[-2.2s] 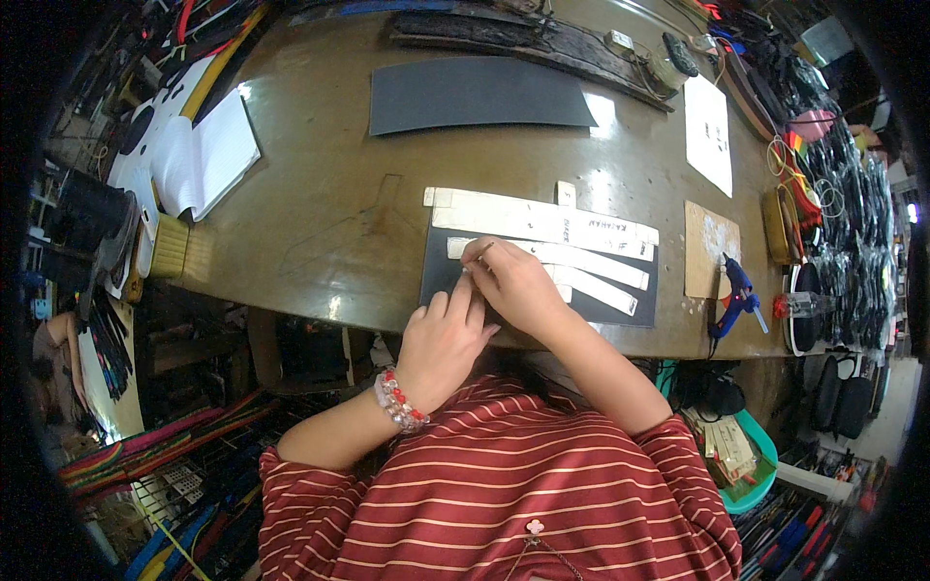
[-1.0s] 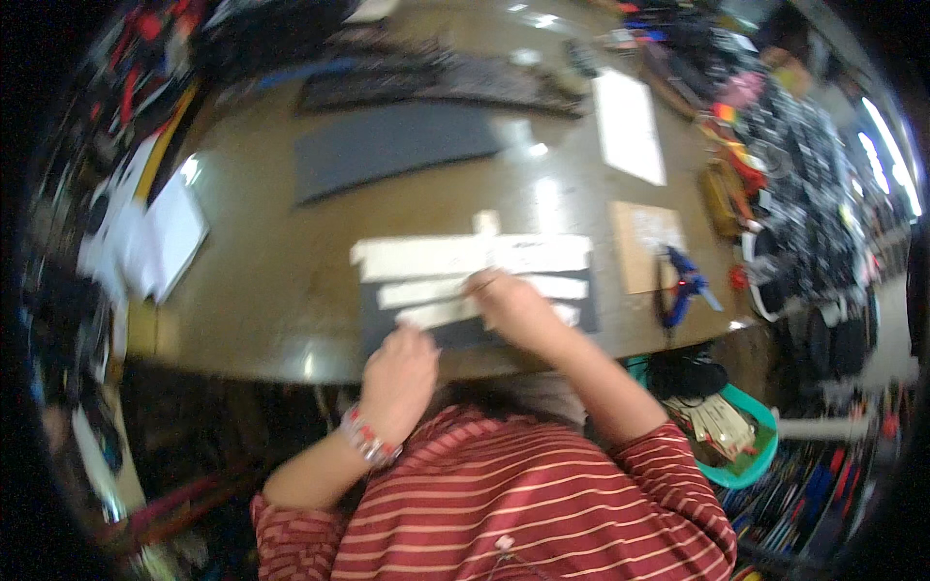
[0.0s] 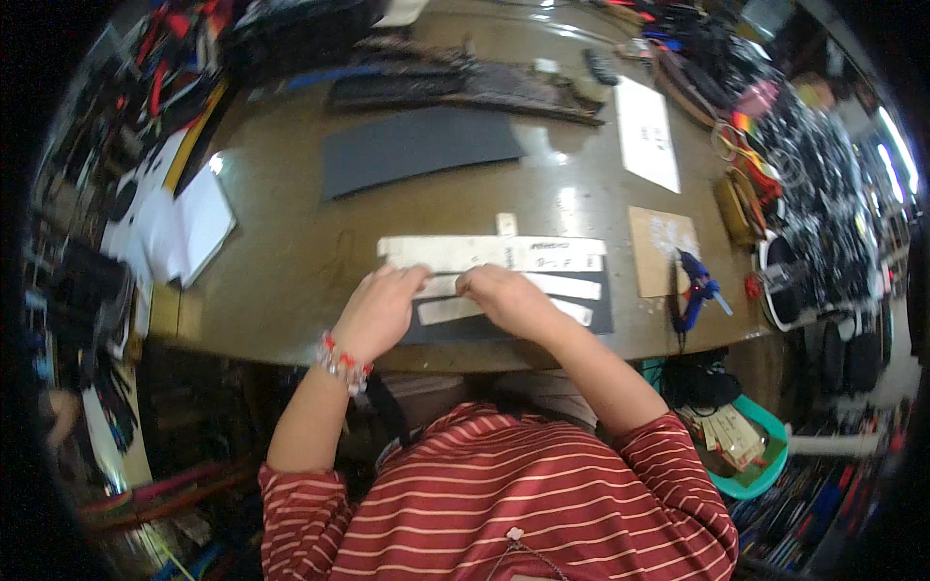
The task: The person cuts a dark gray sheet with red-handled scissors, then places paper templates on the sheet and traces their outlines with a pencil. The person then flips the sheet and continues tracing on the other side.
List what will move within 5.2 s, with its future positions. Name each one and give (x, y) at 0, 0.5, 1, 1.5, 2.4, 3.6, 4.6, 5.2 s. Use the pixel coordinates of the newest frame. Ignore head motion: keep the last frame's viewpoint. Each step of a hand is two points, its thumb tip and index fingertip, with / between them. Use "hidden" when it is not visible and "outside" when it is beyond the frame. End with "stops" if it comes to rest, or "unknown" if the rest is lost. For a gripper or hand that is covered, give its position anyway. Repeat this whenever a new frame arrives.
white and yellow paper strip template: (501, 259) (501, 259) (501, 259) (501, 259) (501, 259) (501, 259) (232, 195) (229, 202)
dark gray sheet: (501, 292) (501, 292) (501, 292) (501, 292) (501, 292) (501, 292) (250, 213) (263, 207)
dark gray sheet: (418, 147) (418, 147) (418, 147) (418, 147) (418, 147) (418, 147) (418, 147) (468, 222)
thin pencil: (466, 282) (424, 289) (433, 259) (426, 262) (496, 257) (396, 268) (633, 254) (623, 275)
left hand: (401, 297)/(422, 278) (387, 290)/(416, 265) (431, 338)/(432, 301) (438, 343)/(432, 305) (431, 311)/(434, 273) (385, 247)/(400, 204) (210, 227)/(200, 214) (464, 274)/(477, 259)
right hand: (470, 297)/(463, 290) (423, 301)/(416, 294) (429, 275)/(423, 269) (424, 281)/(418, 274) (489, 268)/(487, 263) (404, 271)/(395, 263) (615, 255)/(617, 255) (602, 277)/(604, 261)

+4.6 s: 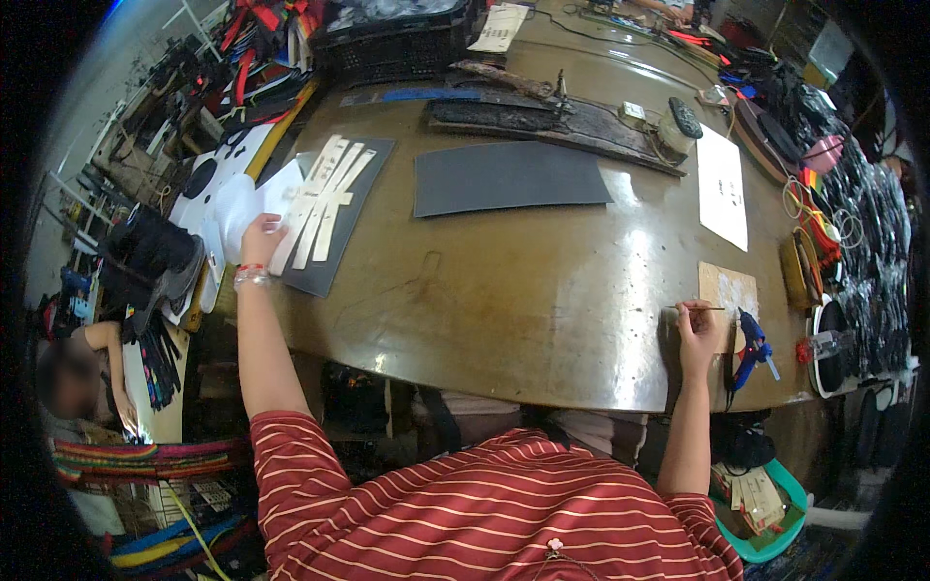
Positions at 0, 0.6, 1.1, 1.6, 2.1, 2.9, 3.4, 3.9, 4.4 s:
white and yellow paper strip template: (320, 196) (319, 205) (329, 197) (533, 157) (565, 320) (563, 313) (566, 309) (563, 311) (529, 310)
dark gray sheet: (510, 176) (550, 260) (558, 325) stops
thin pencil: (697, 308) (687, 330) (588, 387) (642, 315) (602, 267) (683, 300) (680, 284) (682, 285) (542, 278)
left hand: (291, 221)/(282, 206) (541, 309)/(554, 297) (323, 229)/(309, 202) (439, 267)/(459, 227) (538, 430)/(560, 422) (450, 295)/(451, 284) (446, 292)/(445, 285) (447, 291)/(445, 284) (457, 292)/(456, 285)
right hand: (681, 307)/(683, 307) (667, 329)/(671, 314) (571, 389)/(569, 367) (635, 294)/(610, 278) (579, 306)/(581, 277) (661, 297)/(663, 273) (654, 289)/(656, 279) (661, 283)/(662, 273) (526, 283)/(522, 274)

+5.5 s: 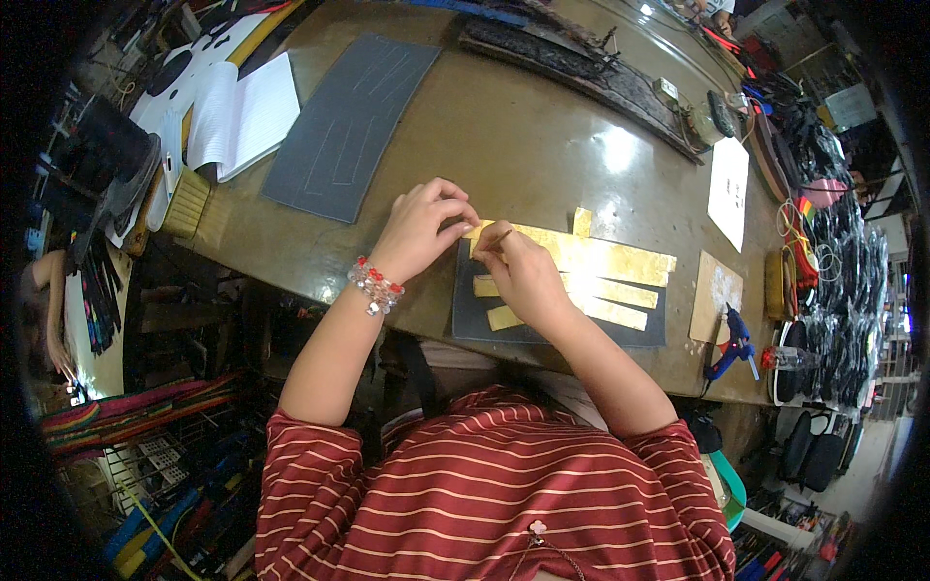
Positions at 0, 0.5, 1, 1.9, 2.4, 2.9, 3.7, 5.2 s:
thin pencil: (494, 241) (522, 249) (584, 260) (578, 260) (536, 261) (502, 260) (573, 251) (590, 278)
left hand: (463, 231)/(466, 223) (471, 246)/(467, 223) (466, 245)/(463, 221) (465, 240)/(466, 222) (519, 342)/(498, 296) (527, 365)/(503, 308) (522, 342)/(506, 297) (495, 314)/(488, 285)
right hand: (481, 253)/(489, 240) (506, 257)/(512, 247) (566, 267)/(573, 259) (566, 267)/(572, 261) (537, 274)/(537, 262) (491, 269)/(491, 259) (551, 257)/(557, 248) (572, 285)/(580, 278)

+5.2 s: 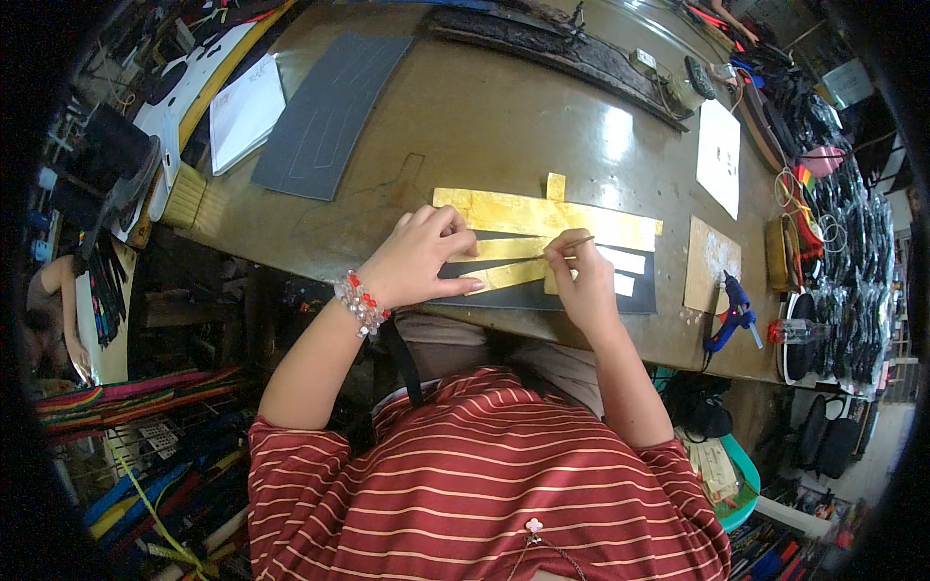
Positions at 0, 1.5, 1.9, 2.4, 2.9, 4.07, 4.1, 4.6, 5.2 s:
thin pencil: (570, 244) (490, 274) (501, 274) (573, 263) (557, 276) (586, 284) (586, 284) (585, 277) (613, 281)
left hand: (473, 284)/(465, 256) (458, 278)/(466, 253) (461, 284)/(468, 252) (462, 286)/(464, 253) (513, 300)/(523, 291) (514, 301)/(540, 282) (515, 301)/(540, 281) (517, 302)/(548, 279) (530, 299)/(566, 271)
right hand: (551, 252)/(559, 245) (480, 287)/(480, 276) (489, 289)/(494, 277) (555, 275)/(561, 266) (549, 284)/(553, 276) (571, 294)/(574, 285) (571, 294)/(574, 286) (571, 288)/(578, 282) (598, 288)/(604, 281)

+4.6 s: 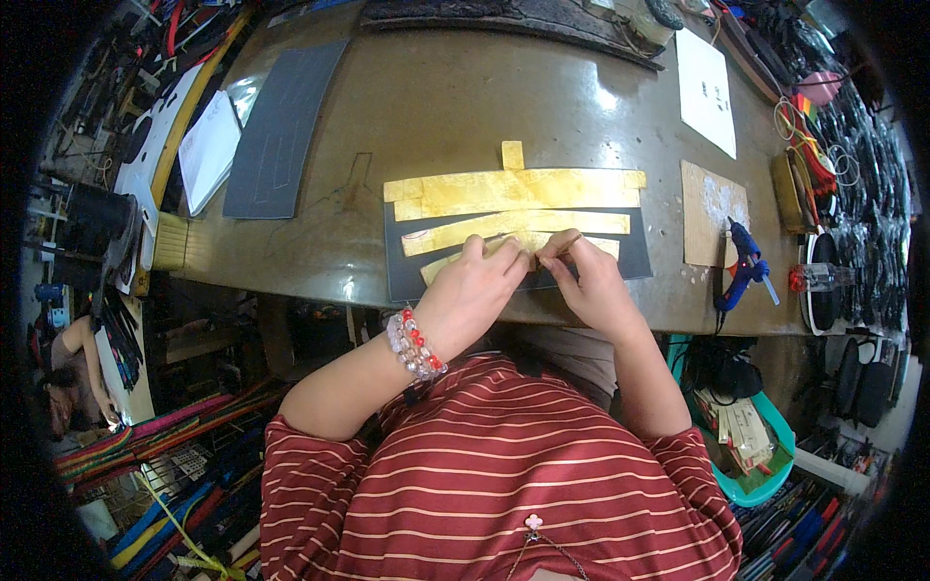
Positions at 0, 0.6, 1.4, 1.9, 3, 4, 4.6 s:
thin pencil: (562, 247) (597, 247) (572, 221) (626, 228) (662, 224) (659, 208) (575, 200)
left hand: (493, 285)/(523, 255) (509, 279)/(544, 243) (522, 283)/(528, 253) (524, 274)/(546, 239) (526, 276)/(545, 239) (529, 269)/(551, 232) (528, 269)/(537, 238)
right hand: (549, 261)/(555, 254) (581, 257)/(587, 248) (557, 230)/(563, 221) (612, 235)/(619, 230) (624, 232)/(634, 224) (629, 214)/(636, 206) (567, 208)/(571, 201)

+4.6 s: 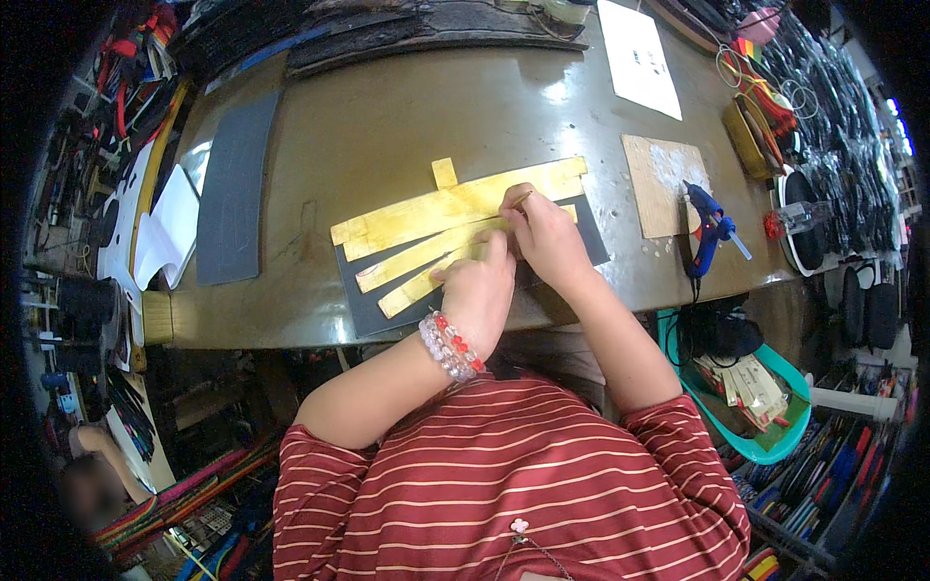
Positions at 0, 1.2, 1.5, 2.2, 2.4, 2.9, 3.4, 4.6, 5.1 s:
white and yellow paper strip template: (459, 224) (459, 224) (459, 224) (459, 224) (461, 223) (276, 134) (235, 183) (221, 125) outside
dark gray sheet: (469, 244) (469, 244) (469, 244) (469, 244) (473, 244) (303, 151) (255, 193) hidden (230, 178)
thin pencil: (516, 202) (606, 210) (531, 198) (609, 187) (640, 207) (651, 193) (637, 207) hidden hidden
left hand: (488, 279)/(490, 247) (485, 268)/(499, 228) (488, 269)/(497, 232) (475, 267)/(500, 227) (448, 212)/(442, 183) (244, 167)/(232, 168) (209, 210)/(198, 209) (205, 178)/(220, 149) (471, 194)/(483, 178)
right hand: (510, 212)/(512, 204) (601, 212)/(600, 206) (521, 208)/(525, 201) (605, 191)/(608, 184) (629, 197)/(635, 192) (637, 193)/(642, 188) (619, 194)/(626, 198) (574, 193)/(578, 150) outside

